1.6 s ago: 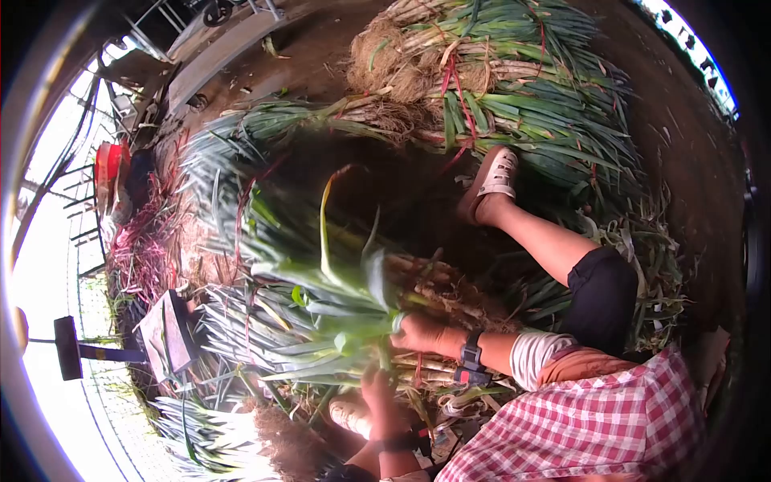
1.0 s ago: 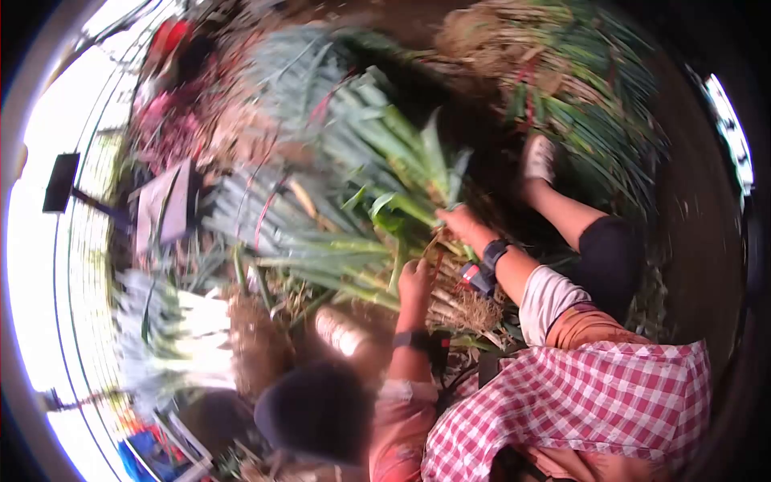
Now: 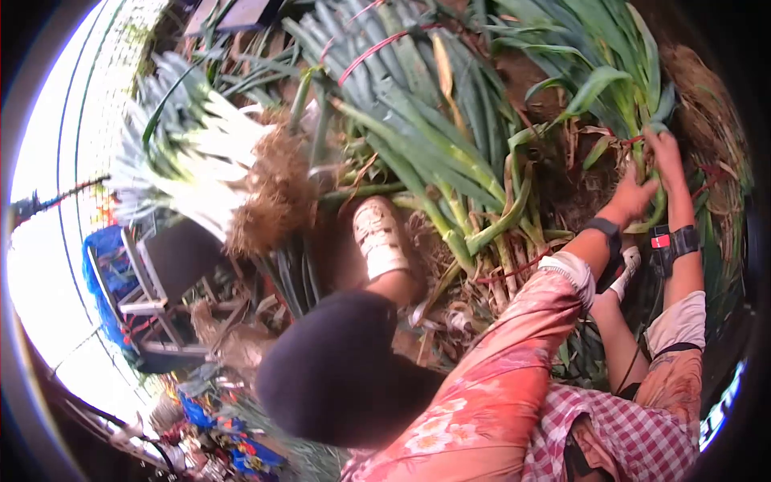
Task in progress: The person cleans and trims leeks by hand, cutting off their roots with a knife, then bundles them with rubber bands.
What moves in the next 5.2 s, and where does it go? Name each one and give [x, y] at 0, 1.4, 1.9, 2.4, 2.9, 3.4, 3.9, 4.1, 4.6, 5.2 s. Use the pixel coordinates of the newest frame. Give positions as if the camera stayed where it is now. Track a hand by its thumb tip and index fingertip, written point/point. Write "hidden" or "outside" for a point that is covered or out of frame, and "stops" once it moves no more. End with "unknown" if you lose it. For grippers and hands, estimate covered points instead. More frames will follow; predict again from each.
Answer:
long knife with orange handle: hidden [268, 279] [191, 379] hidden [475, 165] [418, 87] [396, 61] [505, 96] [602, 62] outside
large bundle of untrimmed leeks: [590, 66] [570, 25] stops
red plastic tie: [367, 52] [367, 52] [367, 52] [367, 52] [360, 50] [350, 43] [334, 65] [274, 95] [304, 7] outside
left hand: [652, 182]/[642, 165] [287, 298]/[293, 304] [229, 410]/[233, 405] outside/[522, 472] [324, 73]/[316, 58] [355, 57]/[338, 59] [333, 77]/[333, 82] [243, 101]/[247, 101] [191, 182]/[189, 186] [223, 108]/[237, 108]
right hand: [646, 132]/[643, 136] [527, 284]/[531, 286] [480, 313]/[482, 300] outside/[518, 425] [495, 203]/[507, 200] [434, 123]/[451, 129] [421, 92]/[437, 99] [528, 147]/[538, 159] [625, 98]/[609, 117] outside/[492, 4]

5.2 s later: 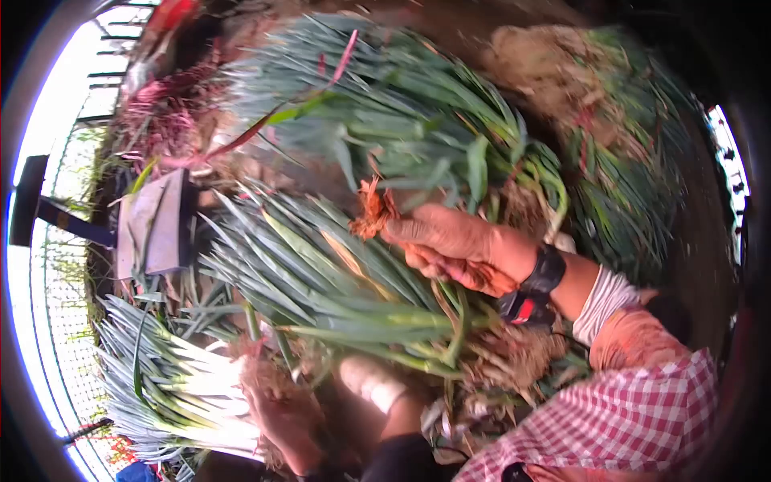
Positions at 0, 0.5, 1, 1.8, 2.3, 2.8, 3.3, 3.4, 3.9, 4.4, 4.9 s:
long knife with orange handle: [373, 214] [608, 362] [568, 371] [575, 379] [631, 333] [609, 87] [493, 98] [490, 103] [511, 123] [530, 94] [546, 111]
large bundle of untrimmed leeks: [398, 108] [398, 108] [398, 108] [398, 108] [398, 108] [398, 108] [417, 143] [416, 144] [405, 150] stops
red plastic tie: [229, 147] [379, 310] [495, 412] [472, 385] [489, 367] [472, 276] [467, 225] [467, 224] [487, 185] [451, 184] [450, 184]
red plastic tie: [497, 338] [497, 338] [497, 338] [486, 338] [475, 336] hidden hidden hidden hidden hidden hidden
left hand: [247, 387]/[256, 381] [461, 414]/[441, 378] [523, 400]/[507, 396] [511, 382]/[494, 377] [524, 385]/[514, 375] [494, 237]/[470, 244] [477, 204]/[470, 209] [471, 203]/[464, 206] [487, 156]/[475, 137] [456, 165]/[448, 159] [453, 165]/[447, 158]
right hand: [393, 222]/[399, 240] [641, 387]/[637, 380] [598, 389]/[596, 384] [609, 394]/[607, 389] [647, 369]/[647, 363] [624, 128]/[622, 123] [502, 127]/[503, 135] [502, 134]/[503, 139] [530, 155]/[527, 153] [556, 111]/[560, 114] [581, 132]/[584, 130]

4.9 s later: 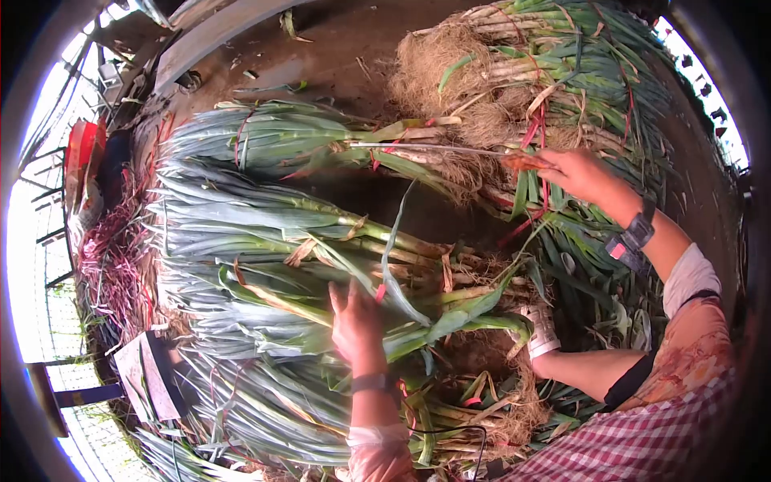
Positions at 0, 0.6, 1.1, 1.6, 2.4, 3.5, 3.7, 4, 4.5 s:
long knife with orange handle: [482, 153] [490, 165] [484, 153] [494, 161] [500, 164] [326, 155] [302, 160] [431, 142] [599, 267]
red plastic tie: [379, 293] [378, 295] [379, 295] [378, 293] [376, 294] [378, 295] [378, 295] [378, 295] [409, 362]
left hand: [364, 293]/[355, 281] [364, 295]/[355, 284] [364, 294]/[355, 282] [364, 293]/[356, 281] [363, 295]/[354, 284] [361, 295]/[354, 283] [359, 296]/[353, 283] [359, 295]/[351, 282] [378, 388]/[385, 378]
right hand: [544, 172]/[549, 163] [563, 186]/[564, 171] [531, 175]/[535, 162] [548, 188]/[551, 176] [545, 188]/[547, 176] [357, 162]/[368, 153] [335, 161]/[344, 153] [489, 174]/[492, 164] [628, 292]/[636, 270]

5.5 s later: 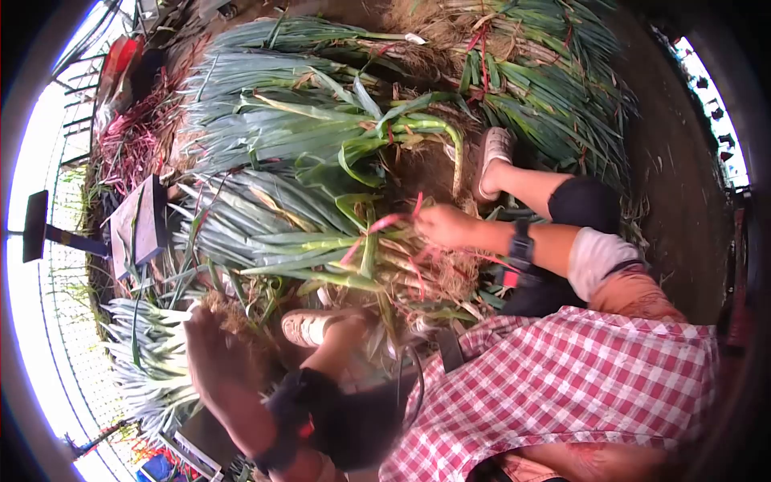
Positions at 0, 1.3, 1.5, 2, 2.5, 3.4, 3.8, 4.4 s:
red plastic tie: [385, 225] [389, 203] [387, 195] [284, 260] [378, 253] hidden hidden hidden
left hand: [198, 324]/[205, 312] [322, 243]/[332, 240] [261, 288]/[272, 282] [304, 305]/[260, 273] [374, 318]/[375, 319] [335, 134]/[335, 138] [374, 121]/[371, 125] [385, 128]/[371, 132]
right hand: [413, 225]/[419, 229] [417, 219]/[423, 209] [412, 212]/[423, 215] [291, 229]/[318, 239] [396, 215]/[404, 215] [507, 143]/[512, 148] [520, 178]/[520, 172] [516, 175]/[521, 167]

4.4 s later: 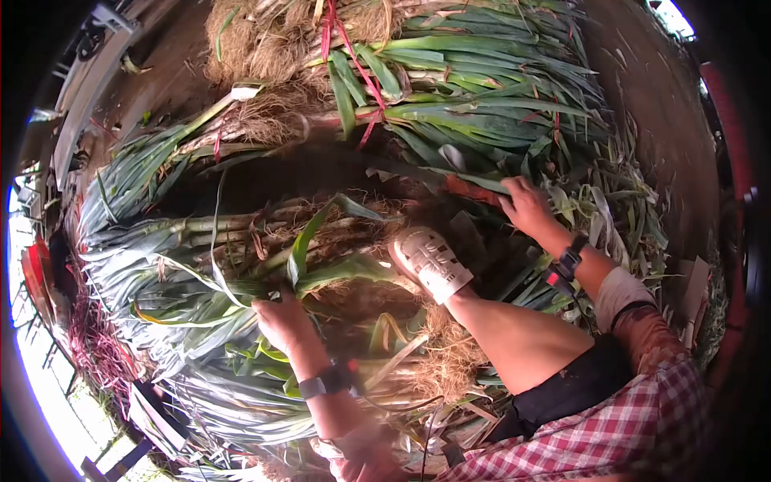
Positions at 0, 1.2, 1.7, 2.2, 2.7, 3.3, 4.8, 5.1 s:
long knife with orange handle: [455, 184] [380, 218] [442, 174] [503, 260] hidden hidden hidden hidden
red plastic tie: hidden [278, 277] [232, 354] [300, 448] [252, 445] [273, 445] outside outside
thin dark red tie: hidden hidden hidden hidden [179, 394] [181, 375] hidden outside
red plastic tie: [218, 145] [218, 145] [218, 145] [218, 145] [215, 144] [224, 150] outside outside
left hand: [282, 281]/[270, 293] [279, 290]/[289, 292] [240, 379]/[254, 386] outside [200, 428]/[198, 427] [181, 391]/[189, 398] outside outside
right hand: [506, 200]/[509, 182] [447, 209]/[450, 196] [494, 213]/[495, 202] [450, 131]/[453, 111] [200, 137]/[184, 124] [201, 153]/[210, 147] unknown

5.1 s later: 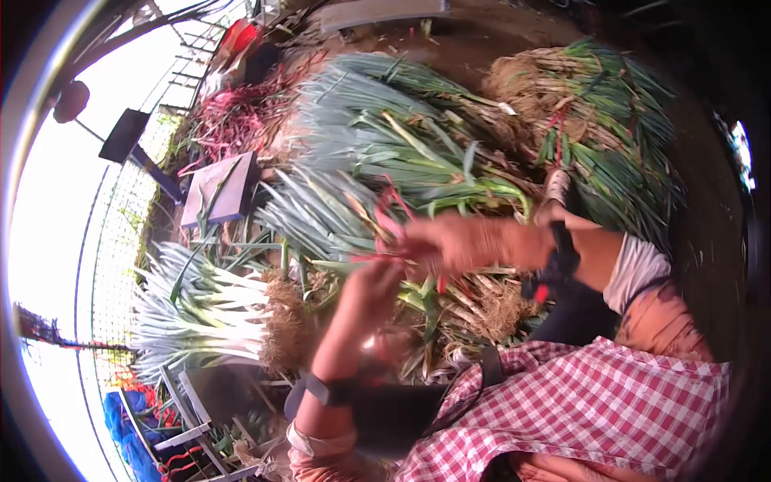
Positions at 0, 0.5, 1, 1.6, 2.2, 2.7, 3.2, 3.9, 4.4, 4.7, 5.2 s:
single leek: hidden hidden [388, 256] [405, 265] [331, 274] [290, 288] [317, 280] [299, 291] [321, 269] [319, 271] [282, 272]
thin dark red tie: [392, 205] [363, 230] hidden hidden hidden hidden hidden hidden hidden hidden hidden
red plastic tie: [392, 229] [414, 235] hidden hidden hidden hidden hidden hidden hidden hidden hidden
left hand: [400, 269]/[407, 275] [385, 336]/[376, 324] [362, 325]/[357, 306] [357, 291]/[351, 292] [295, 259]/[298, 254] [262, 283]/[262, 274] [271, 259]/[282, 247] [252, 276]/[254, 271] [289, 248]/[291, 243] [272, 249]/[272, 247] [224, 260]/[230, 256]
right hand: [418, 268]/[409, 249] [387, 224]/[399, 222] [427, 244]/[435, 241] [443, 276]/[440, 267] [364, 282]/[364, 264] [482, 267]/[487, 267] [329, 287]/[323, 288] [454, 254]/[458, 247] [346, 278]/[351, 271] [374, 314]/[376, 312] [459, 280]/[460, 274]

